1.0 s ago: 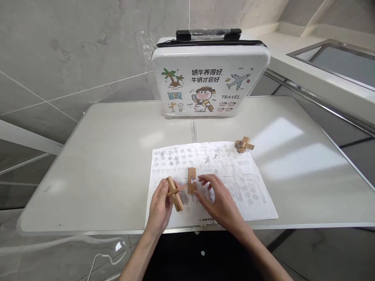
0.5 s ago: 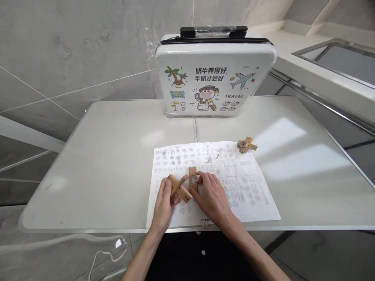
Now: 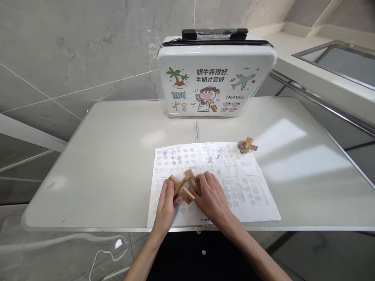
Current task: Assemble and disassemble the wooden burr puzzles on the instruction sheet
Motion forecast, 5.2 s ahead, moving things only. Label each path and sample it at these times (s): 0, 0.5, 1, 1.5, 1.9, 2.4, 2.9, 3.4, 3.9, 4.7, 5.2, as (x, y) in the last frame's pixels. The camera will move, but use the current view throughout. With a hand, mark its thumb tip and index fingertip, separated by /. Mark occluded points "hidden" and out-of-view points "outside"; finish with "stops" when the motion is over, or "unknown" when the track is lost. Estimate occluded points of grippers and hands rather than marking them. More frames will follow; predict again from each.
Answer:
wooden cross burr puzzle: (180, 189) (182, 195) (187, 206) (188, 208) (189, 209) (197, 210) (201, 211) (201, 212) (199, 214) (256, 165) (259, 162)
notched flat wooden puzzle piece: (192, 181) (201, 181) (198, 199) (191, 203) (192, 203) (198, 205) (199, 202) (198, 206) (195, 212) hidden hidden
left hand: (173, 181)/(180, 190) (175, 181)/(183, 190) (182, 183)/(191, 192) (184, 185)/(191, 197) (187, 185)/(188, 201) (194, 184)/(190, 202) (197, 184)/(196, 201) (202, 184)/(197, 203) (199, 185)/(203, 199) (165, 180)/(167, 183) (166, 186)/(167, 188)
right hand: (193, 185)/(196, 187) (206, 184)/(204, 182) (201, 196)/(198, 195) (199, 200)/(196, 198) (201, 199)/(198, 200) (206, 200)/(202, 200) (209, 202)/(205, 199) (205, 204)/(203, 201) (204, 214)/(206, 211) (263, 171)/(265, 171) (264, 166)/(269, 168)

